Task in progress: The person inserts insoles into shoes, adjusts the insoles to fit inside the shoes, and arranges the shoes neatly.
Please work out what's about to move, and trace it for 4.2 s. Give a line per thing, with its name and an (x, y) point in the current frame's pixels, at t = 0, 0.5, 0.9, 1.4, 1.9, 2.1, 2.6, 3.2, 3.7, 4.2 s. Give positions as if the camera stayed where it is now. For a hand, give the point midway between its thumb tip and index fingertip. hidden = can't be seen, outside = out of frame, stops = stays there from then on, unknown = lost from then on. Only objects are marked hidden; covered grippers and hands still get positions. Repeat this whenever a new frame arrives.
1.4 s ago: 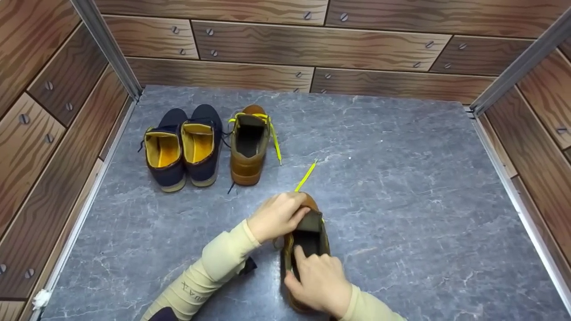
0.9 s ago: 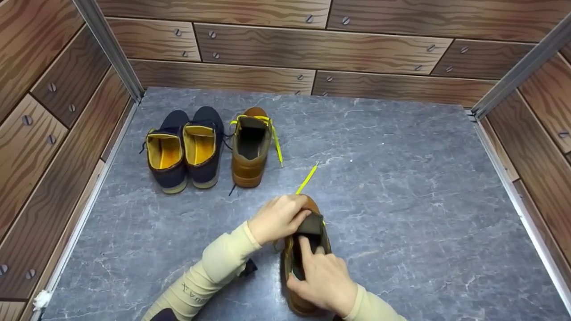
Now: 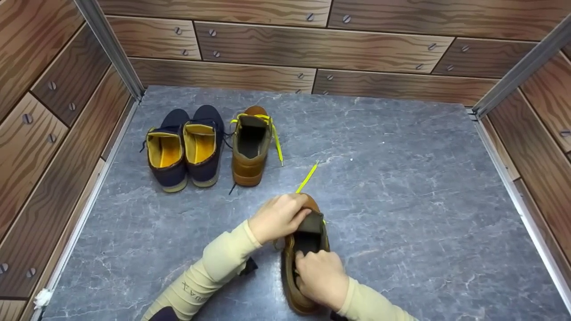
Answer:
brown shoe with yellow laces: (306, 251) (306, 252) (306, 252) (306, 252) (306, 252) (305, 253) (306, 252) (308, 204) (305, 163) (301, 147)
left hand: (318, 213) (317, 213) (317, 215) (317, 214) (319, 215) (316, 218) (298, 254) (297, 203) (299, 158) (298, 144)
right hand: (309, 268) (309, 265) (307, 272) (316, 284) (314, 285) (311, 276) (333, 255) (339, 208) (335, 166) (328, 148)

